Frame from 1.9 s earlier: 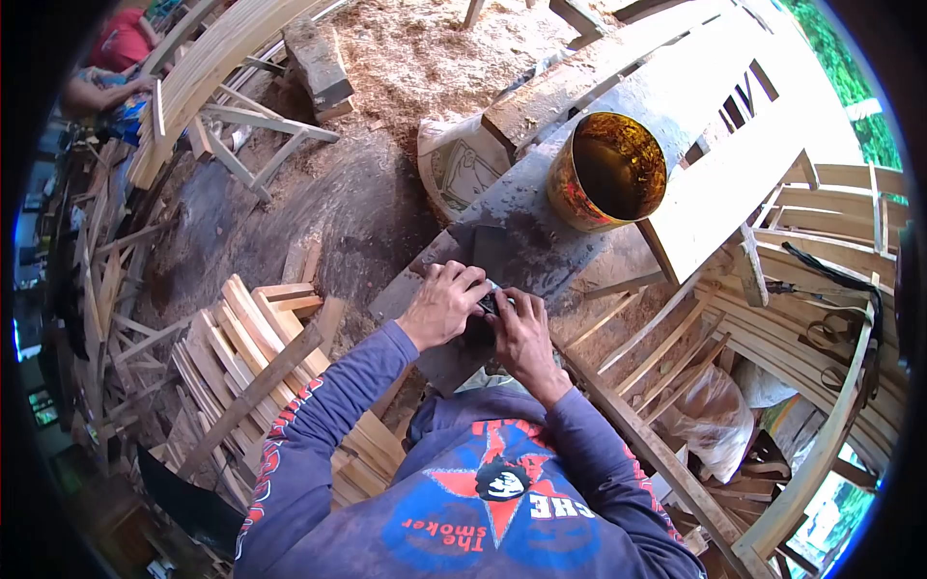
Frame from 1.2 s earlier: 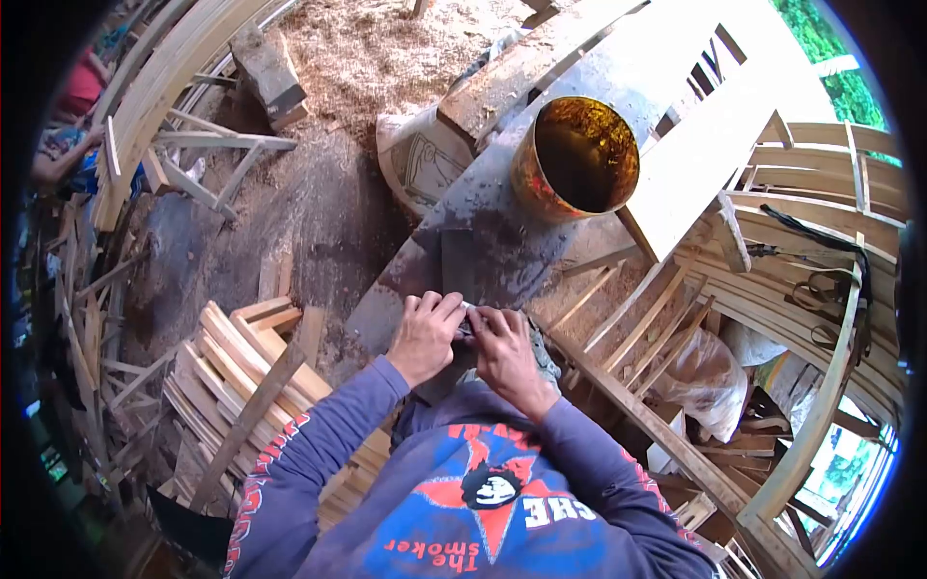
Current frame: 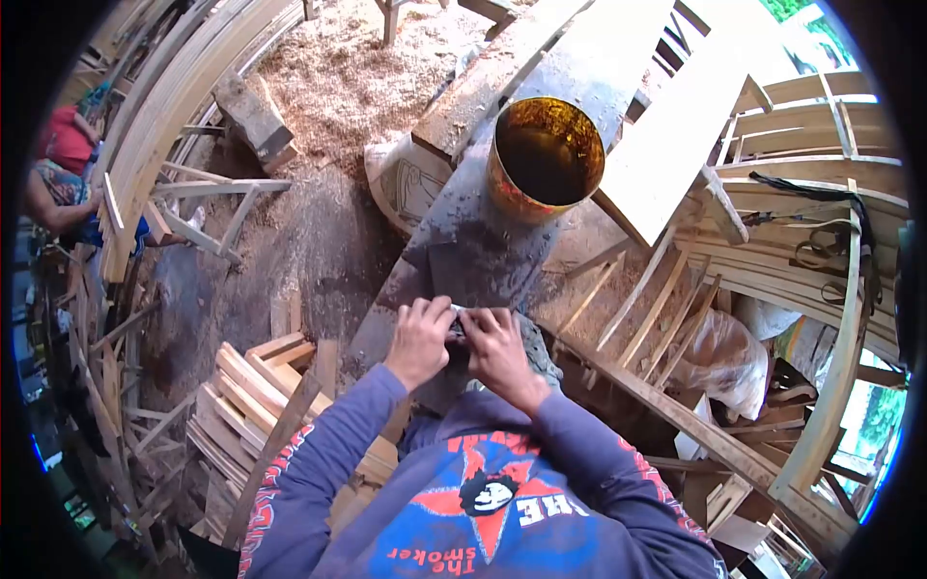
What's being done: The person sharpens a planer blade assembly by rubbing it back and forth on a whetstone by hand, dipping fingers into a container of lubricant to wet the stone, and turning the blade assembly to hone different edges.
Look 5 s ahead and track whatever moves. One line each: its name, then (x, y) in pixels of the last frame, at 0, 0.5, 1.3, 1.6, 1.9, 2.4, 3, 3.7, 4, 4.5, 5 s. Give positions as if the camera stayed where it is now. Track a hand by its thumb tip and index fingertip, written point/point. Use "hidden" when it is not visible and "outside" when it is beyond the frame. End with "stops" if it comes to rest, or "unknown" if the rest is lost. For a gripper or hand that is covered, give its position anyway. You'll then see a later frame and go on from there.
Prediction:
metal planer blade assembly: (458, 323) (449, 286) (450, 292) (451, 295) (453, 311) (449, 274) (441, 255) (447, 274) (445, 265) (460, 328) (445, 273)
left hand: (444, 335)/(451, 316) (435, 304)/(439, 285) (433, 298)/(438, 285) (437, 305)/(440, 290) (440, 321)/(446, 307) (432, 286)/(441, 270) (430, 264)/(438, 251) (437, 293)/(443, 280) (433, 280)/(436, 267) (448, 327)/(451, 316) (440, 278)/(438, 267)
right hand: (469, 341)/(459, 316) (461, 315)/(455, 288) (463, 316)/(455, 293) (468, 316)/(458, 293) (468, 329)/(459, 304) (465, 301)/(457, 275) (456, 281)/(451, 257) (467, 310)/(457, 286) (462, 297)/(453, 274) (475, 340)/(464, 315) (464, 295)/(454, 276)

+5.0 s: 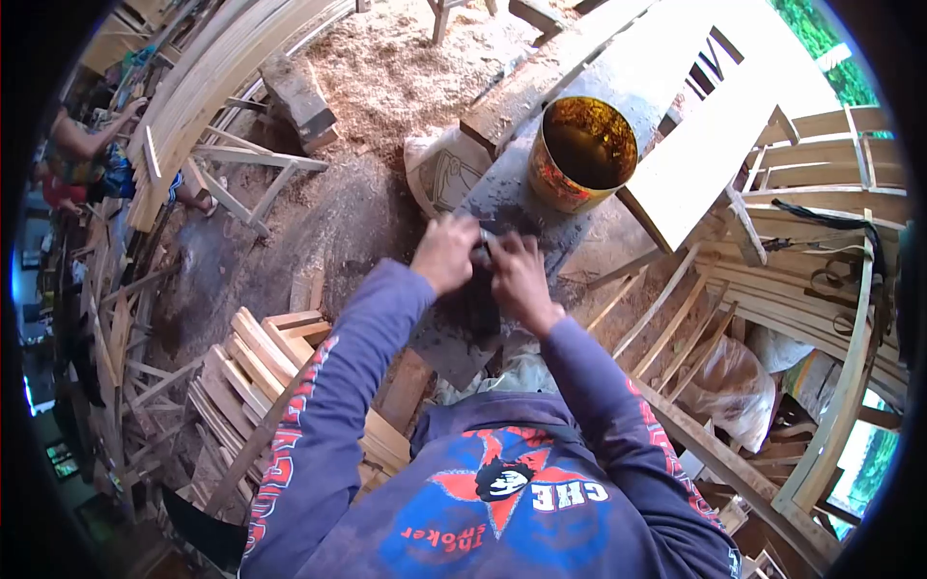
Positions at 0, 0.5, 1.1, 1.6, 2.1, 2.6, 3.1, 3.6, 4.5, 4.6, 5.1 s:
metal planer blade assembly: (482, 248) (486, 292) (493, 307) (486, 239) (492, 306) (524, 232) (553, 223) (597, 212) (560, 242) (559, 244) (559, 252)
left hand: (476, 252)/(476, 241) (472, 301)/(476, 285) (479, 309)/(483, 298) (475, 242)/(477, 230) (477, 311)/(486, 296) (440, 210)/(432, 193) (536, 213)/(533, 203) (601, 202)/(581, 201) (543, 209)/(542, 228) (539, 213)/(537, 232) (556, 239)/(532, 229)
right hand: (498, 271)/(490, 251) (502, 307)/(493, 288) (507, 321)/(494, 294) (499, 260)/(493, 236) (507, 322)/(497, 297) (542, 216)/(512, 217) (558, 200)/(528, 202) (580, 194)/(559, 199) (553, 213)/(539, 226) (550, 217)/(535, 231) (547, 231)/(529, 237)

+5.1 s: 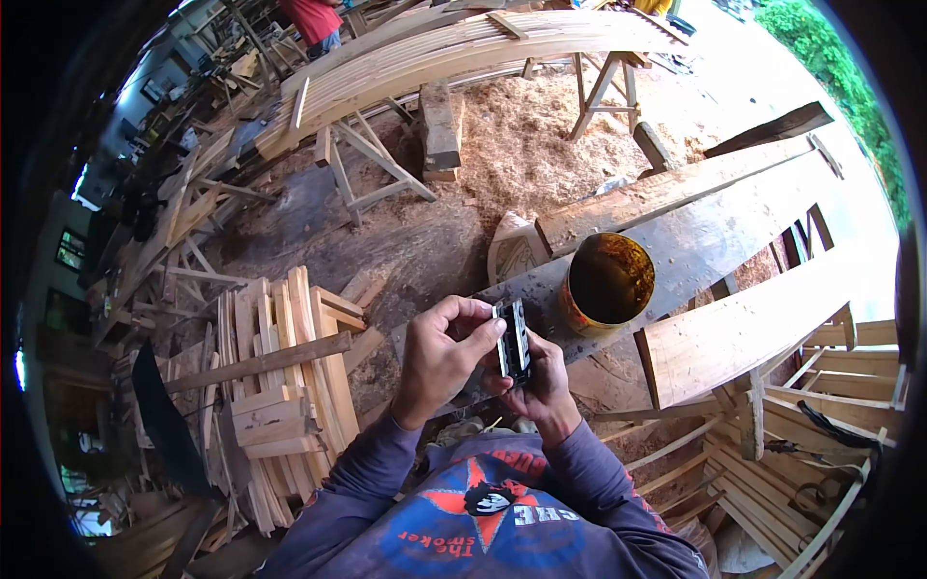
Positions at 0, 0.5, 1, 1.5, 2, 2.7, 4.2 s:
metal planer blade assembly: (511, 340) (514, 346) (613, 256) hidden hidden hidden hidden
left hand: (501, 325)/(493, 312) (495, 308)/(489, 318) (415, 329)/(424, 339) (339, 375)/(350, 381) (356, 352)/(368, 357) (347, 374)/(361, 380) (345, 370)/(357, 374)
right hand: (520, 325)/(500, 321) (522, 330)/(503, 326) (598, 271)/(609, 255) (617, 286)/(616, 277) (620, 302)/(614, 290) (613, 295)/(609, 284) (606, 280)/(608, 265)

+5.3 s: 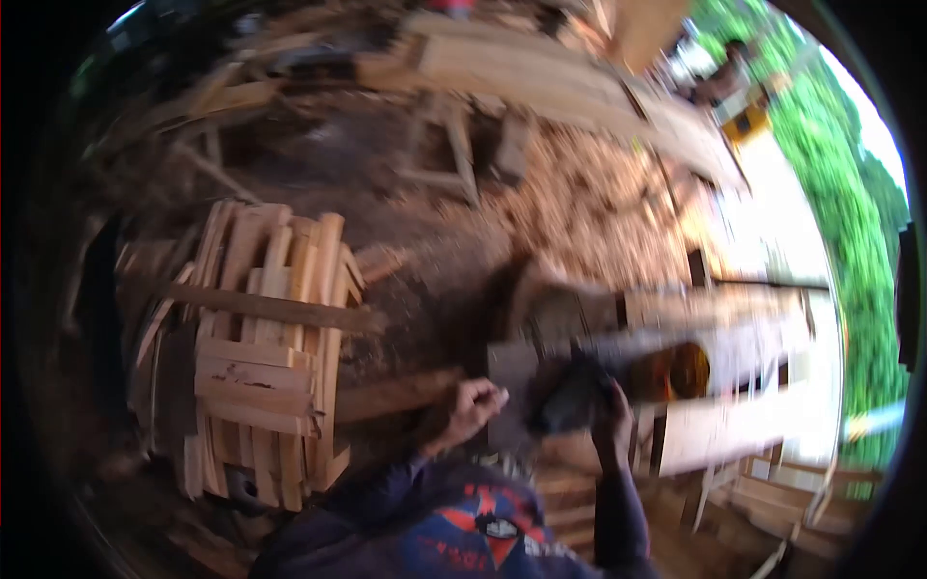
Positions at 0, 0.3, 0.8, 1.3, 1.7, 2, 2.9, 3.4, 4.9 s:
metal planer blade assembly: (601, 381) (569, 405) (566, 411) (581, 379) (585, 374) (588, 367) (574, 391) (590, 370) (589, 366)
left hand: (503, 393)/(498, 405) (523, 407)/(514, 407) (558, 411)/(570, 401) (573, 384)/(580, 381) (575, 382)/(579, 380) (581, 370)/(587, 369) (571, 387)/(581, 384) (584, 366)/(590, 365) (587, 365)/(591, 364)
right hand: (601, 400)/(608, 380) (568, 422)/(576, 405) (561, 417)/(572, 408) (574, 394)/(580, 386) (578, 390)/(581, 380) (581, 381)/(585, 373) (568, 406)/(581, 388) (586, 386)/(595, 372) (583, 387)/(599, 364)

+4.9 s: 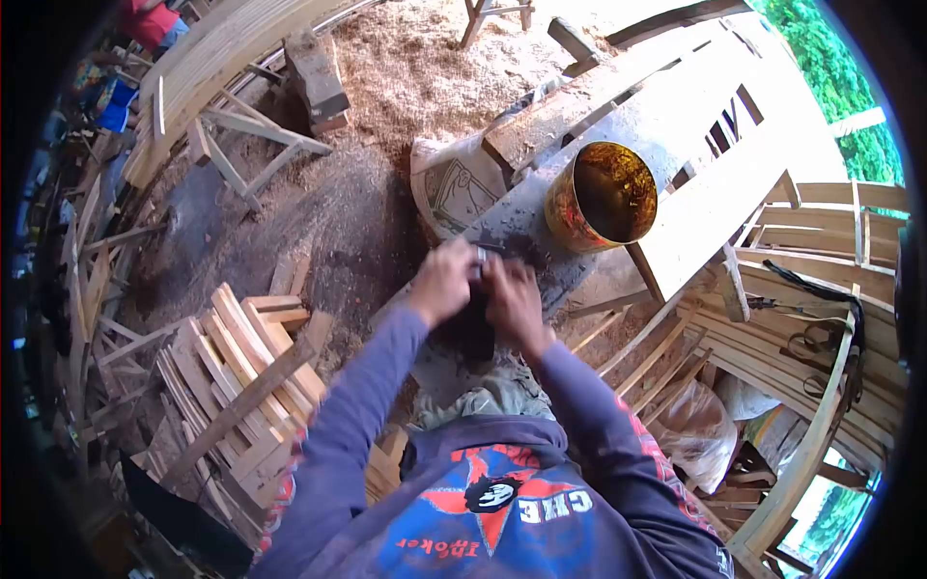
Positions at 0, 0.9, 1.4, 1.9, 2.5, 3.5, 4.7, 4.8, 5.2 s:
metal planer blade assembly: (479, 266) (485, 312) (487, 251) (484, 300) (483, 311) (475, 301) (486, 296) stops
left hand: (474, 269)/(479, 263) (481, 317)/(488, 307) (479, 263)/(486, 249) (479, 296)/(482, 286) (485, 319)/(478, 310) (476, 313)/(471, 301) (493, 306)/(483, 288) stops
right hand: (492, 290)/(490, 256) (494, 331)/(492, 303) (492, 282)/(493, 254) (498, 321)/(492, 293) (503, 325)/(488, 300) (501, 308)/(483, 296) (513, 298)/(494, 284) stops

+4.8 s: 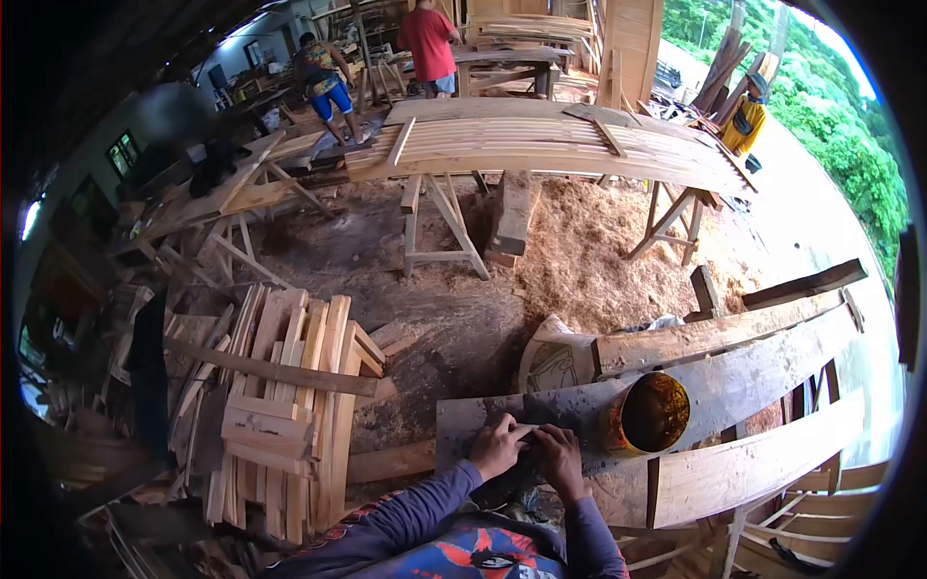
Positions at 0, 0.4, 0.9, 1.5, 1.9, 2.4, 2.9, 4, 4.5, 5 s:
right hand: (543, 448)/(536, 431) (544, 449)/(536, 431) (542, 449)/(536, 432) (542, 450)/(536, 432) (540, 451)/(534, 433) (530, 453)/(530, 437) (531, 449)/(530, 434) (533, 447)/(533, 430) (525, 451)/(532, 434) (522, 451)/(532, 436)

